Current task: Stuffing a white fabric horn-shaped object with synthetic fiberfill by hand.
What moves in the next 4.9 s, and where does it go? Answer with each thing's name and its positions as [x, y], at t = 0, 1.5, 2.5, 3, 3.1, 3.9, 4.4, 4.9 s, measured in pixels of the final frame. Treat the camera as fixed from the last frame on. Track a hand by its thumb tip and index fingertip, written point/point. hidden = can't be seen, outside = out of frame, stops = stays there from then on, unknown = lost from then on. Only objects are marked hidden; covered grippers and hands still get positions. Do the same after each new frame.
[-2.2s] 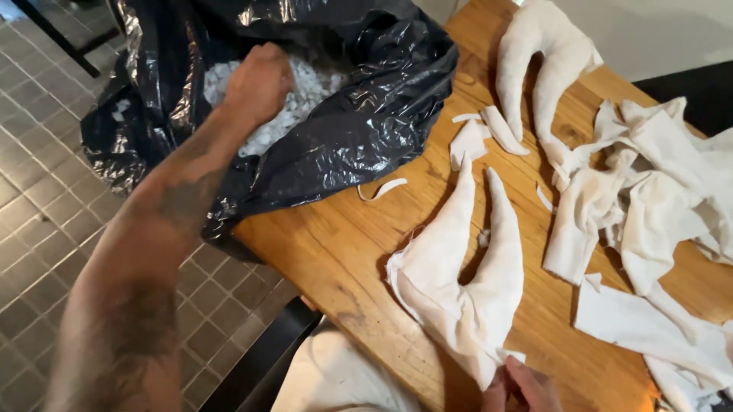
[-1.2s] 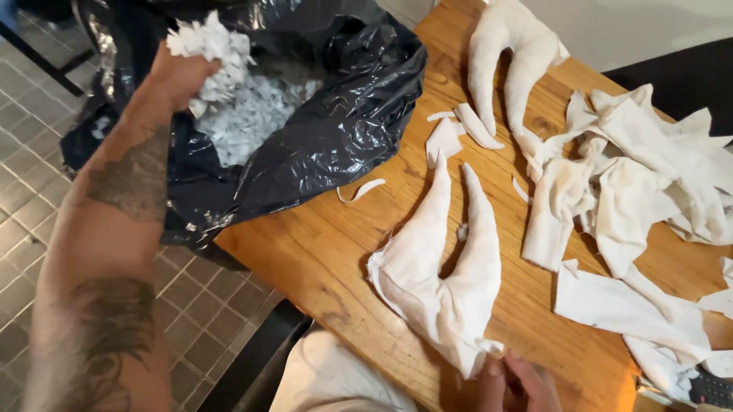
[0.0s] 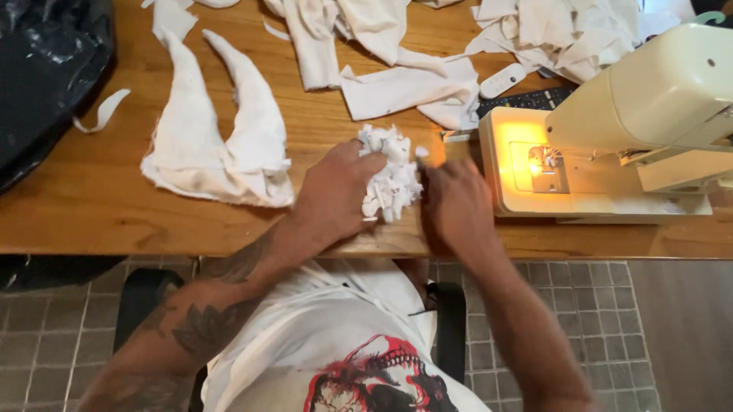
white two-pronged fabric horn piece: [218, 149] [204, 142] [207, 150] [207, 150] [206, 145] [207, 120] [219, 121] [211, 127]
handful of white stuffing: [387, 174] [391, 149] [387, 158] stops
left hand: [380, 210]/[386, 171] [279, 190]/[281, 182] [259, 200]/[251, 215] [278, 201]/[269, 201] [271, 198]/[263, 202] [270, 187]/[261, 192] [283, 196]/[277, 200] [272, 184]/[267, 188]
right hand: [435, 179]/[428, 176] [411, 195]/[418, 170] [283, 198]/[268, 182] [275, 191]/[263, 191] [278, 185]/[269, 186] [282, 185]/[255, 172] [291, 139]/[295, 138] [280, 158]/[283, 155]

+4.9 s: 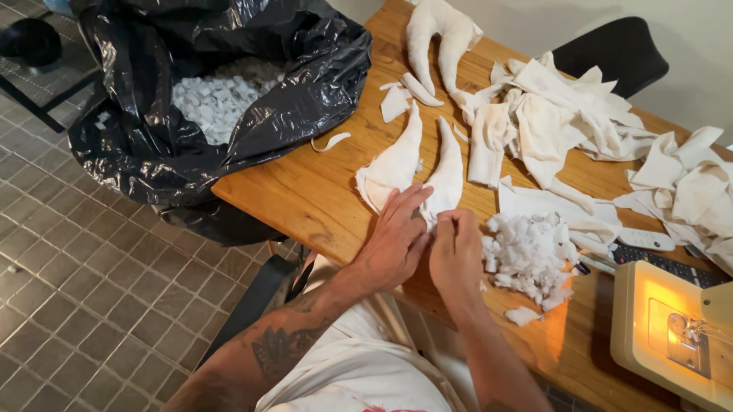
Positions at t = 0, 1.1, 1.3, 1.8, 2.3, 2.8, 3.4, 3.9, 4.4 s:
handful of white stuffing: [530, 257] [530, 257] [532, 244] [533, 242] stops
left hand: [428, 234]/[422, 236] [435, 235]/[427, 234] [430, 237]/[422, 236] [442, 251]/[415, 249] [452, 247]/[423, 242] [432, 235]/[423, 239] [425, 230]/[416, 235] [446, 246]/[432, 252] [428, 233]/[418, 232]
right hand: [443, 218]/[443, 217] [473, 217]/[478, 210] [517, 244]/[528, 228] [509, 260]/[546, 231] [569, 230]/[587, 209] [455, 251]/[449, 238] [428, 240]/[429, 236] [432, 197]/[434, 176] [434, 218]/[433, 187]

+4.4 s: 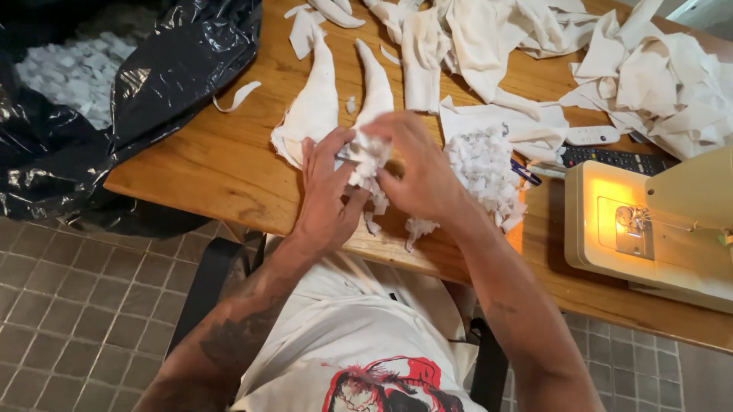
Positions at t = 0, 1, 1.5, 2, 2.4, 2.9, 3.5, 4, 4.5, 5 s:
white two-pronged fabric horn piece: [326, 126] [337, 126] [332, 122] [330, 134] [336, 130] [335, 135] [335, 131] [340, 131] [344, 133] [346, 138]
left hand: [369, 184]/[359, 185] [378, 197]/[366, 199] [379, 194]/[368, 193] [375, 195]/[363, 197] [371, 191]/[359, 197] [368, 191]/[357, 198] [369, 193]/[356, 199] [372, 193]/[361, 199] [373, 194]/[363, 194] [370, 186]/[357, 193]
right hand: [371, 166]/[362, 132] [374, 177]/[377, 167] [379, 170]/[362, 140] [351, 99]/[348, 100] [388, 193]/[393, 170] [386, 200]/[392, 195] [378, 167]/[370, 173] [390, 167]/[396, 146] [384, 183]/[378, 140] [359, 208]/[369, 186]

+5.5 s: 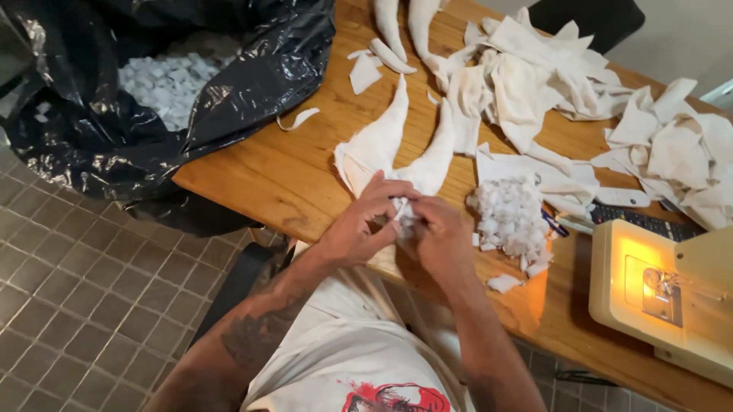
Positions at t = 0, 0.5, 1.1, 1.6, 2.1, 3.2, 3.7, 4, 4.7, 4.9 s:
handful of white stuffing: [510, 220] [510, 220] [510, 220] [510, 220] [510, 187] [492, 196] [476, 203] [478, 207] [484, 204] [484, 204]
left hand: [405, 226]/[389, 230] [406, 224]/[392, 230] [418, 240]/[405, 242] [409, 217]/[395, 221] [398, 210]/[381, 214] [472, 212]/[501, 197] [463, 257]/[497, 192] [419, 236]/[400, 224] [391, 210]/[381, 219] [384, 207]/[379, 217]
right hand: [409, 221]/[406, 209] [398, 227]/[389, 212] [406, 173]/[404, 158] [424, 222]/[450, 164] [507, 210]/[521, 182] [489, 218]/[505, 193] [475, 217]/[489, 208] [478, 229]/[498, 213] [411, 229]/[423, 213] [394, 235]/[395, 216]

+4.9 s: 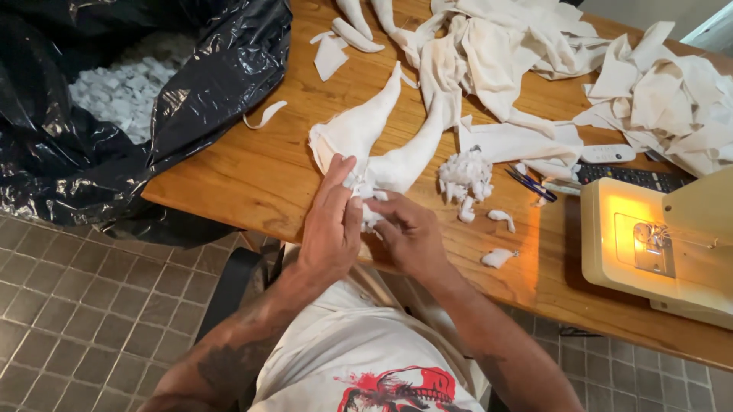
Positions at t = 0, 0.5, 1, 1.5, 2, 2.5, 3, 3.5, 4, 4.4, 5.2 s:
white two-pronged fabric horn piece: [370, 152] [371, 154] [353, 138] [352, 124] [359, 139] [352, 139] [350, 132] [346, 136] [341, 137] [340, 138] [345, 131]
left hand: [356, 198]/[354, 208] [354, 193]/[354, 195] [373, 206]/[364, 212] [368, 197]/[362, 204] [355, 193]/[351, 203] [375, 207]/[370, 217] [319, 138]/[320, 114] [308, 130]/[313, 125] [301, 129]/[306, 121] [302, 133]/[305, 125] [321, 128]/[322, 134]
right hand: [374, 223]/[373, 203] [369, 217]/[363, 202] [373, 172]/[381, 157] [362, 155]/[355, 132] [357, 182]/[360, 158] [361, 148]/[351, 137] [362, 177]/[344, 144] [352, 162]/[359, 148] [358, 162]/[354, 137] [366, 170]/[347, 134] [362, 161]/[347, 129]

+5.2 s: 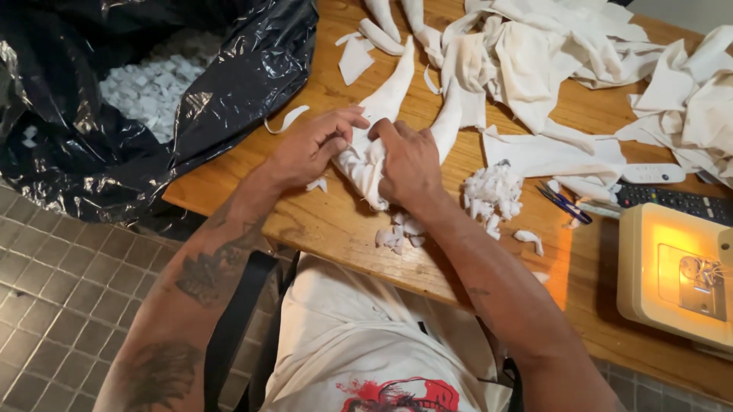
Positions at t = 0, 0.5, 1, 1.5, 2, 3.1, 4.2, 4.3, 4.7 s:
white two-pronged fabric horn piece: [372, 137] [380, 128] [379, 131] [380, 130] [382, 136] [390, 135] [390, 136] [389, 134] [384, 128]
left hand: [348, 137]/[348, 142] [360, 143]/[348, 134] [354, 146]/[356, 163] [360, 147]/[359, 166] [367, 163]/[363, 180] [354, 135]/[357, 151] [370, 177]/[362, 161] [372, 173]/[365, 161] [362, 163]/[361, 160]
right hand: [388, 169]/[375, 136] [388, 163]/[388, 125] [387, 150]/[394, 120] [391, 152]/[396, 123] [407, 142]/[405, 130] [392, 146]/[404, 116] [414, 152]/[426, 136] [398, 174]/[412, 155] [374, 178]/[377, 169]

